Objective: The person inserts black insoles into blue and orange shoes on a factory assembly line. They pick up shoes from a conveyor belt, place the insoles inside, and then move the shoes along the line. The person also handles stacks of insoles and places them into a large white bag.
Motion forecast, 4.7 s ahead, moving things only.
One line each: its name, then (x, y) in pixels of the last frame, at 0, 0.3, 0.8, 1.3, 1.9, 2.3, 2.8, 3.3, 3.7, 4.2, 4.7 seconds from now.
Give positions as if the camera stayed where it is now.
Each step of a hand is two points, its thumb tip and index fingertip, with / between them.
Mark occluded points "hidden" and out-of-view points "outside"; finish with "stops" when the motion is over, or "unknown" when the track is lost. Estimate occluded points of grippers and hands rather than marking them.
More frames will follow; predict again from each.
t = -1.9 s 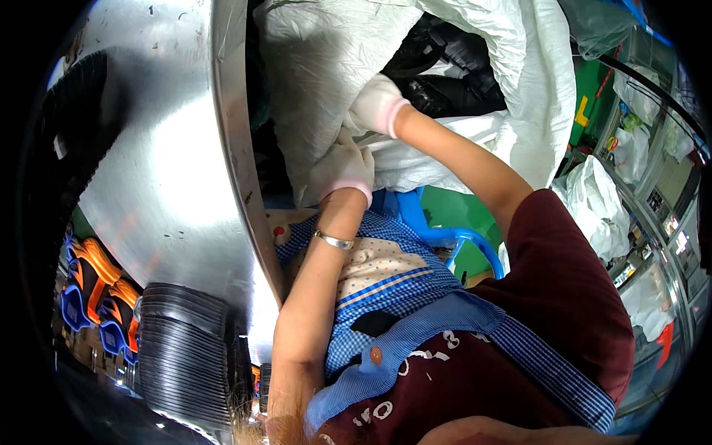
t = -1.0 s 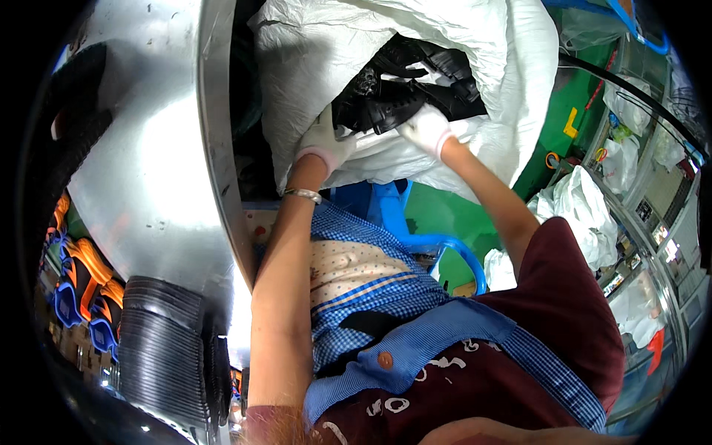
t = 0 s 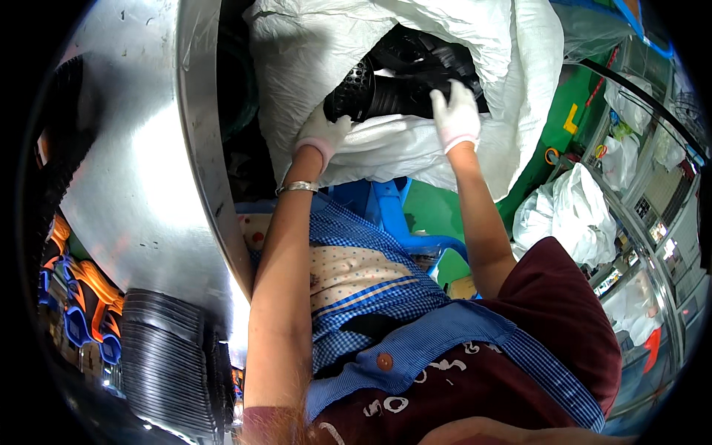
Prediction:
large white woven bag: (412, 133) (412, 133) (406, 124) (382, 399) stops
stack of black perforated insoles: (358, 91) (358, 91) (347, 93) (346, 94) (351, 101) (369, 116) (369, 105) (332, 123) (385, 223) (369, 288) (378, 279)
left hand: (348, 119)/(332, 99) (340, 110)/(322, 98) (334, 111)/(314, 102) (340, 110)/(318, 100) (330, 116)/(319, 109) (349, 120)/(340, 108) (349, 132)/(347, 132) (320, 161)/(322, 146) (313, 226)/(325, 200) (302, 261)/(311, 243) (306, 237)/(290, 197)
right hand: (433, 92)/(448, 80) (385, 82)/(381, 75) (353, 102)/(366, 89) (369, 130)/(368, 100) (373, 154)/(373, 126) (369, 170)/(363, 139) (379, 137)/(371, 108) (437, 102)/(420, 68) (490, 193)/(444, 117) (423, 224)/(370, 176) (450, 286)/(424, 182)

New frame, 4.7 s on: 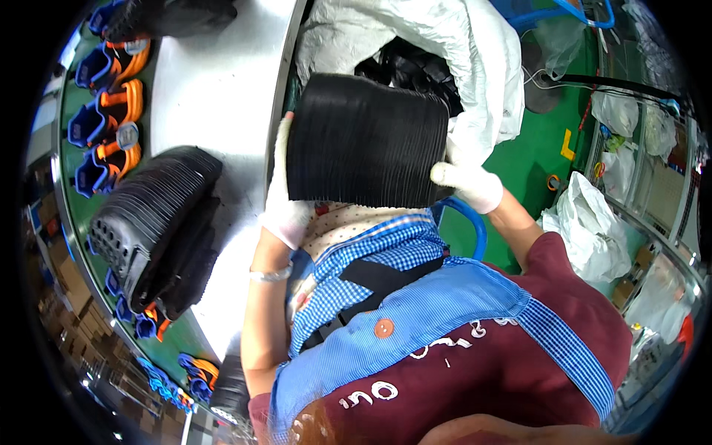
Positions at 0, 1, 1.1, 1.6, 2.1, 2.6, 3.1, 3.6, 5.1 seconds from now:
stack of black perforated insoles: (368, 142) (290, 75) (250, 78) (118, 95) (102, 115) (63, 209) (68, 214) stops
black perforated insole: hidden hidden hidden hidden hidden hidden hidden (118, 50) (174, 355)
blue and orange shoe: hidden (162, 328) (162, 328) (162, 328) (162, 328) (162, 328) (162, 328) (165, 324) (168, 363)
left hand: (319, 168)/(311, 136) (243, 140)/(271, 114) (228, 140)/(265, 106) (201, 125)/(235, 85) (252, 111)/(250, 91) (295, 252)/(299, 201) (167, 323)/(152, 328) (162, 299)/(163, 300) (177, 359)/(175, 342)
right hand: (434, 171)/(410, 127) (436, 100)/outside (409, 89)/outside unknown

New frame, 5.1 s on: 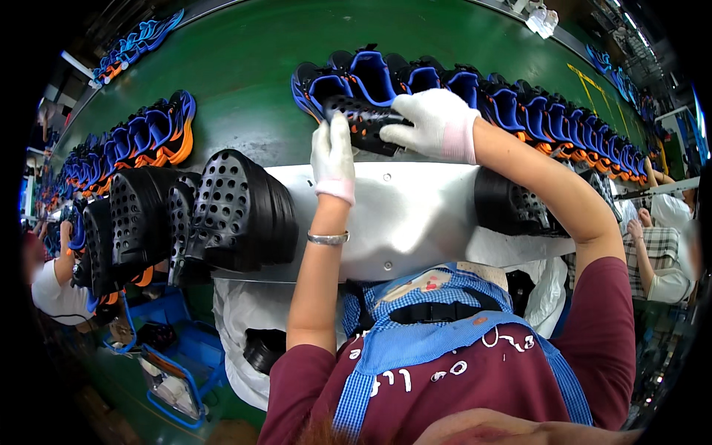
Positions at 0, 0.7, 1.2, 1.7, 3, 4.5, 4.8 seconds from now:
blue and orange shoe: (319, 92) (306, 94) (308, 86) (283, 105) (266, 106) stops
blue and orange shoe: (373, 78) (373, 78) (373, 78) (373, 78) (373, 78) (311, 88) (307, 83)
left hand: (342, 117)/(349, 120) (359, 128)/(347, 135) (354, 127)/(341, 139) (286, 123)/(262, 99) (473, 148)/(447, 106) (357, 116)/(348, 121) (352, 120)/(338, 126)
right hand: (386, 136)/(411, 123) (341, 107)/(331, 100) (319, 99)/(320, 97) (624, 157)/(630, 139) (599, 195)/(618, 176) (315, 83)/(316, 84) (315, 93)/(317, 90)

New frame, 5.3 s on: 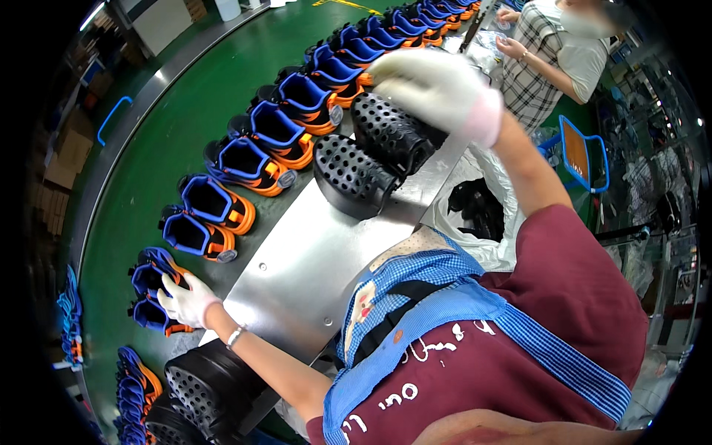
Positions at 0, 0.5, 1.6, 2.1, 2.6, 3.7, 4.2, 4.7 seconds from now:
black perforated insole: hidden (443, 81) (258, 232) (206, 272) (184, 243) hidden hidden hidden
blue and orange shoe: (159, 276) (156, 293) stops
blue and orange shoe: (198, 236) (198, 236) (198, 236) (198, 236) (179, 252) (185, 247) (179, 262) (174, 271)
left hand: (183, 277)/(164, 276) (222, 257)/(205, 255) (203, 234)/(211, 191) (175, 281)/(186, 260) (210, 256)/(201, 254) (212, 249)/(216, 264) (195, 270)/(178, 267) (211, 266)/(196, 260)
right hand: (382, 94)/(377, 75) (473, 90)/(467, 67) (324, 219)/(279, 184) (225, 271)/(229, 239) (173, 239)/(183, 219) (214, 198)/(220, 179) (483, 76)/(486, 65) (472, 82)/(472, 65)

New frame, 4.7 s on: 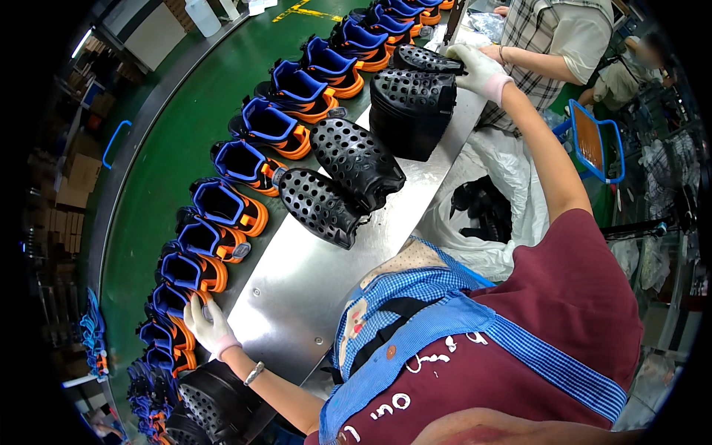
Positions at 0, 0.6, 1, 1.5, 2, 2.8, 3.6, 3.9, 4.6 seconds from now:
black perforated insole: (428, 60) (431, 62) (455, 41) (201, 300) (185, 310) hidden hidden hidden hidden
blue and orange shoe: (191, 270) (191, 270) (191, 270) (191, 270) (191, 270) (182, 282) (183, 289) (175, 292) (176, 310)
left hand: (207, 302)/(194, 297) (221, 299)/(210, 293) (218, 297)/(209, 291) (190, 298)/(190, 262) (176, 305)/(185, 291) (214, 282)/(214, 285) (198, 294)/(184, 295) (189, 290)/(171, 292) (200, 272)/(205, 272)
right hand: (452, 77)/(449, 57) (454, 80)/(452, 57) (479, 54)/(484, 35) (228, 292)/(201, 276) (198, 310)/(200, 284) (188, 283)/(186, 278) (205, 271)/(203, 249) (437, 68)/(433, 49) (448, 94)/(440, 66)

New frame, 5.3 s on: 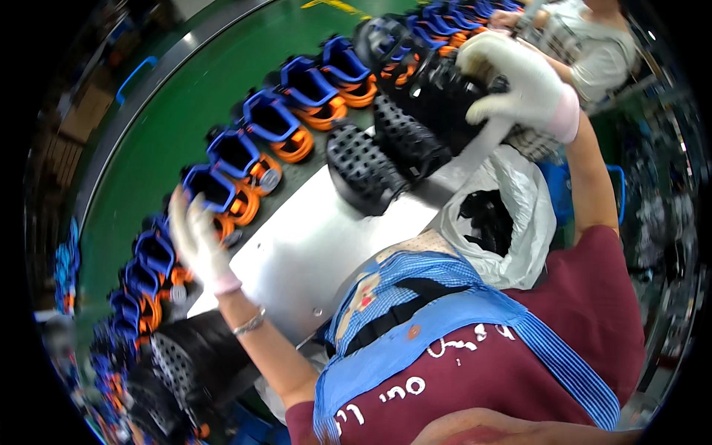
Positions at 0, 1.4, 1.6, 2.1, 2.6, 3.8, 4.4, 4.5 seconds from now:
blue and orange shoe: (206, 226) (173, 234) (178, 232) (173, 230) (170, 236) (162, 264) stops
left hand: (200, 207)/(179, 189) (210, 235)/(202, 234) (221, 233)/(220, 239) (216, 236)/(215, 241) (174, 196)/(171, 196) (203, 234)/(194, 238) (209, 248)/(190, 240) (207, 251)/(188, 242)
right hand: (470, 110)/(467, 66) (183, 230)/(186, 226) (191, 233)/(191, 229) (179, 248)/(186, 236) (397, 176)/(377, 150) (485, 94)/(489, 75) (490, 98)/(495, 78) (495, 97)/(500, 77)

